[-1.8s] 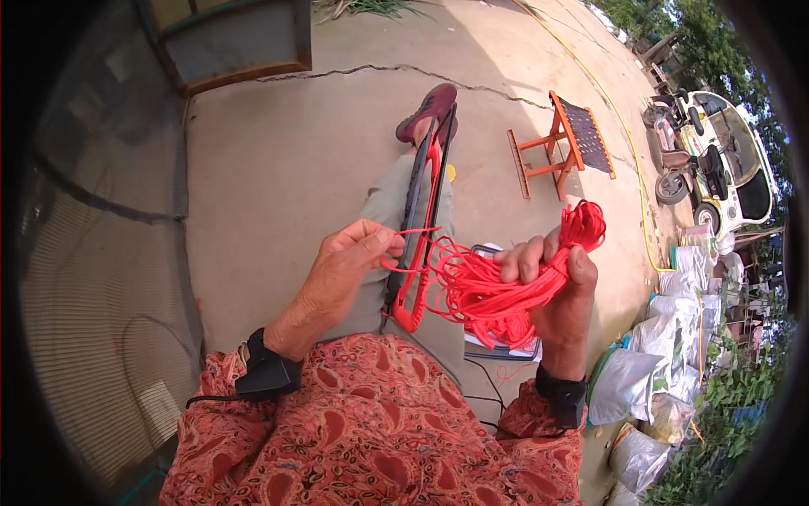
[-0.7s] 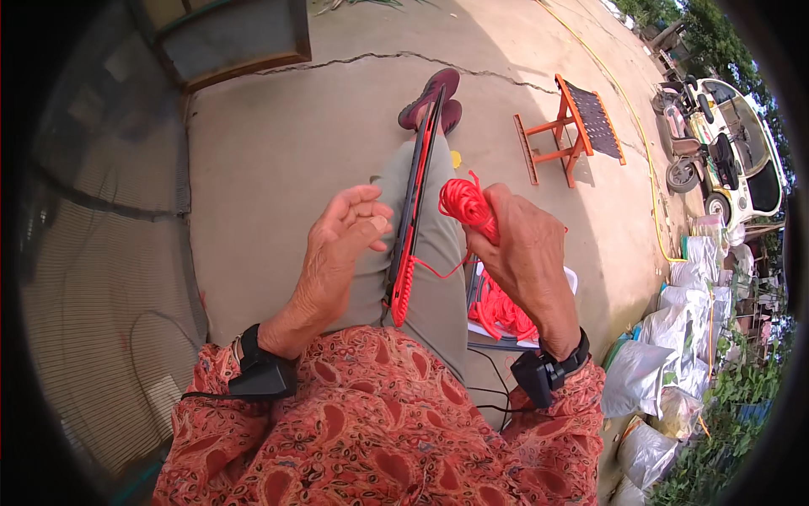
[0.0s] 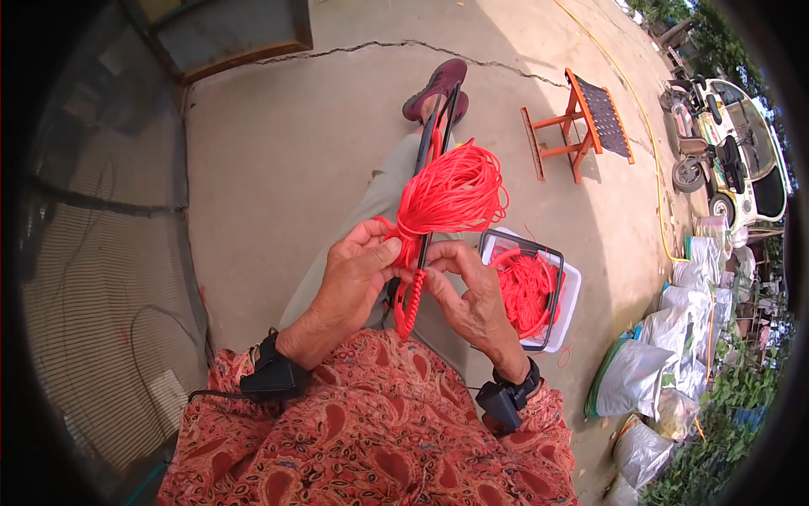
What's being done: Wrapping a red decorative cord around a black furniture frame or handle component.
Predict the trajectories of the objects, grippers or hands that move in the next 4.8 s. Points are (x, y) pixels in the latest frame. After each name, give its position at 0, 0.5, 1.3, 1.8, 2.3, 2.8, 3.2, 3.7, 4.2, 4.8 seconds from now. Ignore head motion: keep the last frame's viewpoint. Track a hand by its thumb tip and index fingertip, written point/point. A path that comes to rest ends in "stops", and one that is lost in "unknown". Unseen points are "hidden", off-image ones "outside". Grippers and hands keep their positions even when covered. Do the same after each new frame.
black metal frame partly wrapped in red cord: (421, 235) (433, 195) (431, 211) (431, 208) (437, 214) (425, 204) stops
bundle of red cord: (442, 200) (433, 231) (525, 261) (525, 331) (502, 329) (536, 293) (558, 285) (536, 273) (532, 281) (503, 299)
left hand: (394, 235)/(399, 223) (415, 289)/(416, 283) (423, 291)/(438, 288) (428, 279)/(443, 275) (444, 282)/(453, 272) (455, 287)/(455, 272) (478, 284)/(484, 267) (515, 277)/(502, 274) (508, 278)/(500, 261) (507, 275)/(500, 272)
right hand: (427, 274)/(432, 261) (424, 299)/(428, 272) (580, 235)/(540, 223) (517, 315)/(515, 292) (465, 323)/(483, 333) (505, 278)/(500, 272) (617, 270)/(604, 211) (590, 257)/(551, 199) (588, 254)/(566, 203) (571, 263)/(534, 244)

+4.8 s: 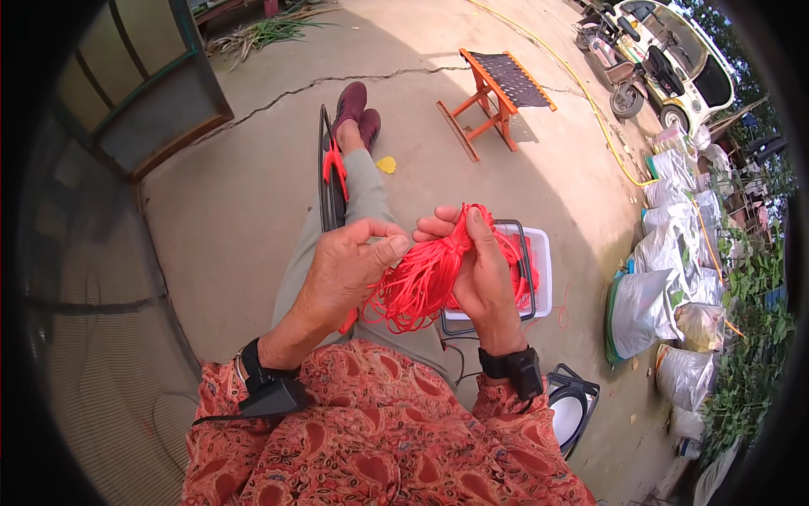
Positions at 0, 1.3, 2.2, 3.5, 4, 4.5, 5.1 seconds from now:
bundle of red cord: (430, 268) (497, 267) (370, 287) (535, 274) (499, 290) (432, 298) (449, 331)
left hand: (408, 241)/(409, 242) (286, 290)/(305, 298) (310, 255)/(312, 252) (313, 241)/(326, 250) (347, 270)/(368, 267) (351, 270)/(368, 271) (349, 260)/(381, 255)
right hand: (481, 212)/(443, 209) (543, 240)/(533, 245) (363, 302)/(372, 282) (570, 224)/(558, 236) (495, 277)/(494, 269) (421, 287)/(427, 296) (441, 325)/(451, 324)

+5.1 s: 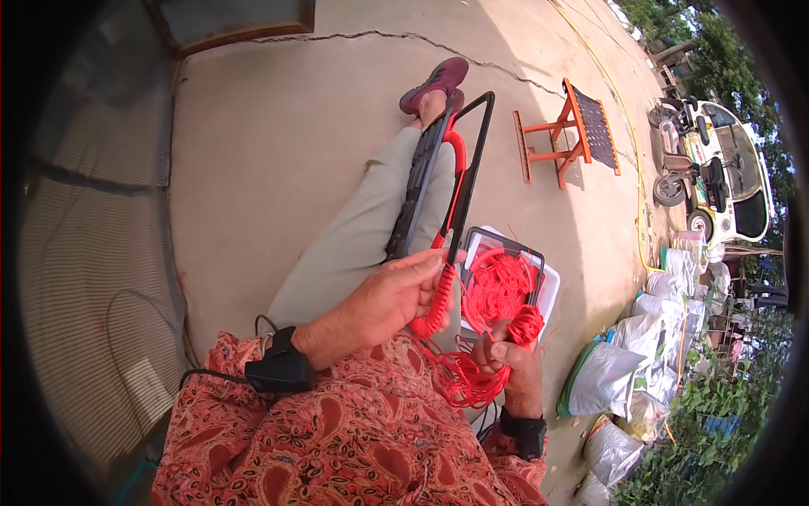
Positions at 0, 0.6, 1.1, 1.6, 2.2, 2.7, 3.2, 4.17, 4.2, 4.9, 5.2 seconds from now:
black metal frame partly wrapped in red cord: (439, 209) (431, 208) (431, 214) (452, 197) (477, 207) (474, 210) (475, 216) (473, 213) (473, 214) (476, 214) (468, 206)
bundle of red cord: (496, 354) (505, 284) (468, 211) (483, 190) (525, 257) (523, 269) (518, 282) (525, 284) (524, 284) (515, 309) (510, 306)
left hand: (435, 253)/(460, 258) (421, 263)/(436, 274) (392, 225)/(399, 216) (454, 248)/(460, 266) (489, 206)/(483, 218) (540, 204)/(525, 207) (541, 208)/(533, 209) (542, 205)/(525, 207) (543, 205)/(525, 208) (534, 203)/(516, 211) (465, 207)/(463, 213)
right hand: (494, 348)/(496, 347) (495, 271)/(501, 260) (450, 219)/(463, 179) (466, 166)/(472, 158) (510, 250)/(509, 256) (516, 258)/(513, 262) (513, 274)/(510, 279) (520, 268)/(517, 273) (520, 268)/(517, 273) (516, 294)/(510, 293) (512, 299)/(506, 306)

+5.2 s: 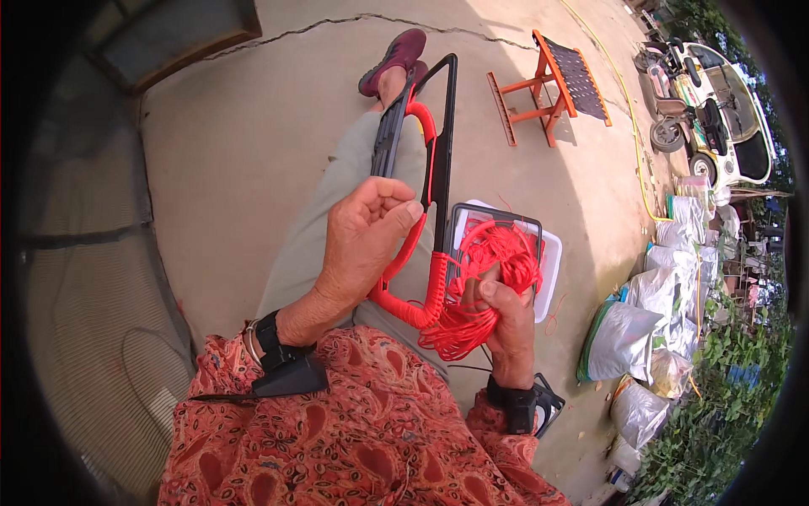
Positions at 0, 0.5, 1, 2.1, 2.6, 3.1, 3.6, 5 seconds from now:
black metal frame partly wrapped in red cord: (416, 192) (405, 188) (395, 187) (381, 177) (382, 176) (375, 200) (375, 200) (394, 176)
bundle of red cord: (485, 293) (485, 290) (482, 285) (528, 458) (522, 442) (507, 253) (378, 183) (441, 223)
left hand: (410, 195)/(414, 200) (418, 246)/(441, 255) (406, 249)/(426, 257) (361, 242)/(379, 253) (356, 244)/(375, 245) (324, 229)/(343, 221) (382, 195)/(382, 172) (401, 253)/(418, 257)
right hand: (487, 286)/(482, 294) (478, 286)/(476, 295) (471, 281)/(472, 291) unknown

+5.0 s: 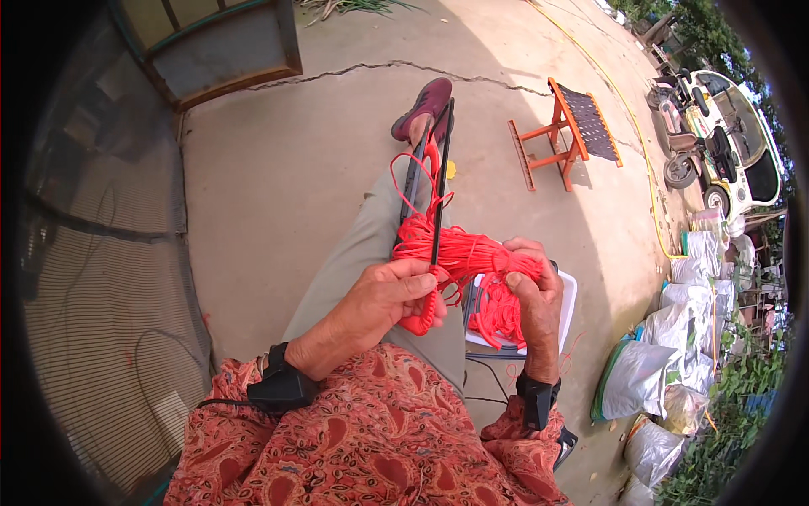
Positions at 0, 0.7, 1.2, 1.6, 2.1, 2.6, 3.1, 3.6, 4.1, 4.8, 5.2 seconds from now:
black metal frame partly wrapped in red cord: (427, 209) (416, 212) (419, 211) (419, 210) (419, 211) (418, 211) (406, 212) (406, 212) (406, 212) (406, 212) (421, 215)
bundle of red cord: (465, 253) (572, 314) (455, 295) (443, 276) (546, 336) (435, 309) (436, 283) (400, 266) (402, 237) (554, 328) (482, 294)
left hand: (431, 273)/(444, 280) (419, 272)/(435, 270) (416, 271)/(433, 269) (416, 270)/(435, 267) (427, 273)/(444, 265) (433, 273)/(436, 260) (380, 246)/(390, 258) (383, 262)/(373, 264) (366, 231)/(355, 239) (385, 243)/(398, 256) (417, 266)/(429, 262)
right hand: (507, 267)/(505, 255) (576, 286)/(578, 287) (445, 280)/(446, 293) (426, 260)/(423, 256) (539, 346)/(555, 348) (380, 369)/(398, 347) (428, 300)/(440, 257) (410, 290)/(429, 222) (412, 250)/(410, 224) (554, 319)/(557, 306) (487, 277)/(478, 269)

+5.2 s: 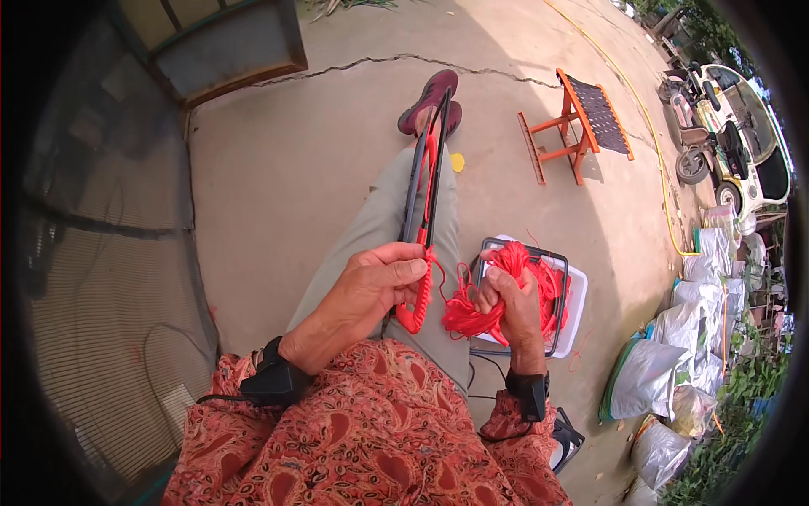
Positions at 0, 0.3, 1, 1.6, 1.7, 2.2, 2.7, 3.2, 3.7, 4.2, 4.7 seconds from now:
black metal frame partly wrapped in red cord: (423, 209) (423, 209) (417, 210) (404, 221) (412, 228) (423, 211) (428, 208) (415, 207) (417, 206) (432, 205) (416, 205)
bundle of red cord: (488, 291) (460, 301) (492, 266) (419, 190) (435, 186) (410, 236) (468, 224) (568, 309) (451, 275) (442, 284) (513, 291)
left hand: (419, 261)/(433, 257) (420, 257)/(433, 252) (408, 253)/(422, 259) (370, 224)/(373, 213) (397, 252)/(400, 245) (425, 288)/(434, 281) (428, 263)/(451, 274) (408, 256)/(428, 265) (411, 256)/(430, 263) (448, 262)/(463, 247) (409, 241)/(433, 251)
right hand: (493, 273)/(485, 265) (461, 276)/(461, 300) (476, 256)/(477, 246) (443, 237)/(450, 212) (433, 260)/(440, 248) (430, 280)/(438, 264) (528, 198)/(509, 192) (559, 295)/(561, 285) (442, 259)/(440, 264) (425, 311)/(429, 309) (473, 302)/(488, 305)

